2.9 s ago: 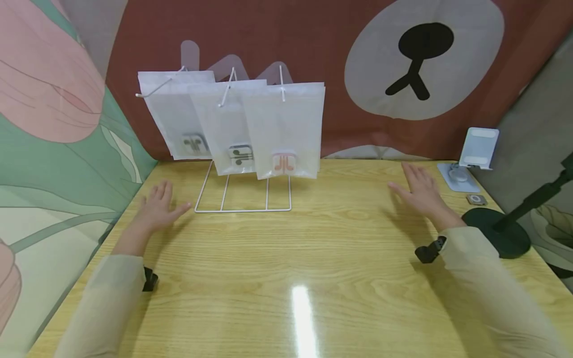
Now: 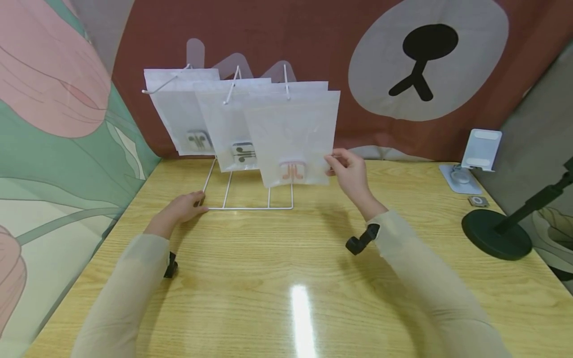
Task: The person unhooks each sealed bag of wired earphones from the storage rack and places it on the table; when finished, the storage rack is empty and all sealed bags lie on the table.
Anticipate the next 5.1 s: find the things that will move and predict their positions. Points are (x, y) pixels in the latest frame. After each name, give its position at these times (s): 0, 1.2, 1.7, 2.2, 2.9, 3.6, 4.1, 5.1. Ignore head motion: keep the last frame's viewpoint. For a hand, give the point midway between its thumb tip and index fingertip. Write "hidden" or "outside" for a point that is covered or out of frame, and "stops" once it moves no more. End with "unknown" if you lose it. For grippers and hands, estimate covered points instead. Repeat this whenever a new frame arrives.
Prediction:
sealed bag of pink earphones: (293, 139) (372, 155) (367, 174) (349, 186) (334, 190) (332, 191) stops
right hand: (328, 156) (398, 171) (397, 184) (377, 190) (363, 194) (361, 196) (365, 176) (319, 139)

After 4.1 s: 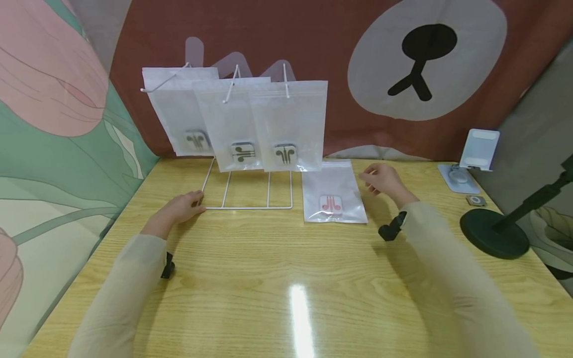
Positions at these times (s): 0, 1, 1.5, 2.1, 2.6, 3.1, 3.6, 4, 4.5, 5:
sealed bag of black earphones: (290, 126) (290, 126) (289, 126) (290, 128) (291, 136) (298, 142) (337, 141) (378, 144) (405, 162) (410, 173)
right hand: (364, 175) (319, 138) (318, 144) (320, 147) (323, 154) (330, 158) (363, 163) (402, 169) (435, 183) (443, 184)

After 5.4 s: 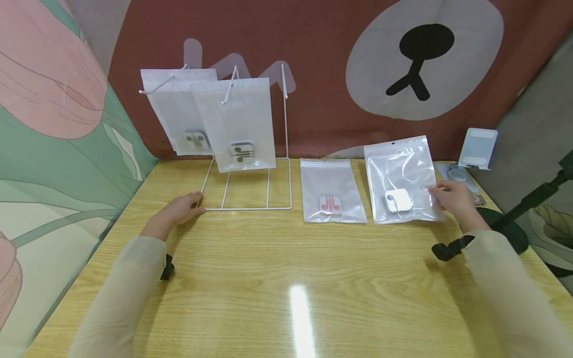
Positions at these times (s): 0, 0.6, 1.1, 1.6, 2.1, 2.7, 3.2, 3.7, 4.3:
right hand: (434, 187) (430, 196) (430, 198) (430, 189) (404, 162) (339, 156) (302, 145) (276, 125) (265, 130)

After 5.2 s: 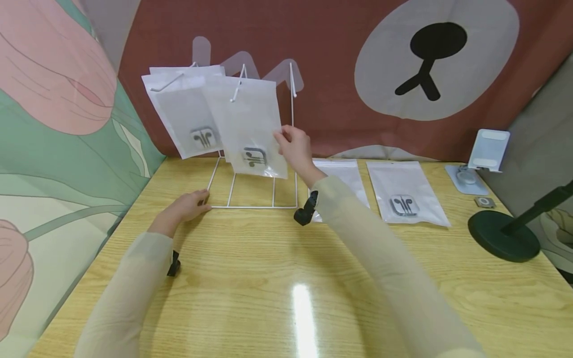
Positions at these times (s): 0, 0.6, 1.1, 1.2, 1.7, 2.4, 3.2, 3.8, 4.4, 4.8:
sealed bag of black earphones: (246, 128) (244, 142) (244, 149) (247, 152) (276, 172) (364, 195) (431, 240) (445, 277) (452, 288) (452, 288)
right hand: (276, 133) (277, 144) (279, 151) (282, 154) (314, 174) (399, 196) (464, 237) (473, 264) (481, 278) (479, 273)

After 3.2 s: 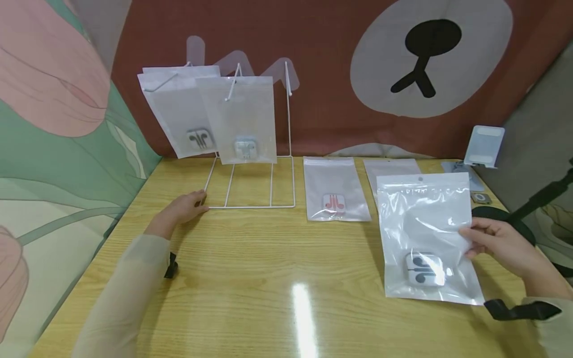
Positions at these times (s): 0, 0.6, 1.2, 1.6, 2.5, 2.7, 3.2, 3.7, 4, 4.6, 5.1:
sealed bag of black earphones: (427, 237) (442, 274) (449, 284) (448, 284) (457, 282) stops
sealed bag of blue earphones: (239, 119) (239, 119) (239, 119) (239, 119) (239, 119) (239, 119) (239, 119) (239, 119) (240, 122) (246, 123) (247, 129)
right hand: (461, 233) (469, 260) (477, 274) (476, 269) (383, 172) (350, 158) (291, 130) (274, 112) (272, 121) stops

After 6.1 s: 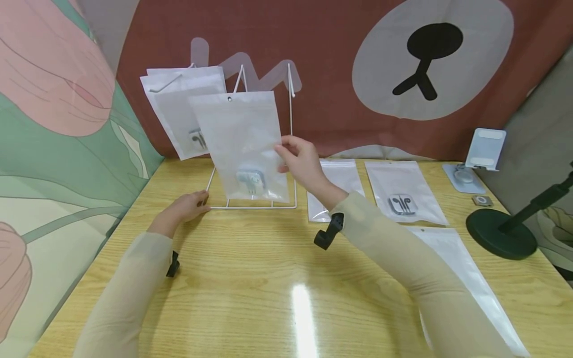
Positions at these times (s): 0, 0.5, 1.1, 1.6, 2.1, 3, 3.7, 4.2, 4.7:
sealed bag of blue earphones: (243, 146) (250, 156) (291, 186) (325, 212) (343, 233) (360, 285) stops
right hand: (276, 145) (286, 157) (327, 183) (357, 208) (381, 231) (397, 267) (394, 265) (382, 232) (337, 195)

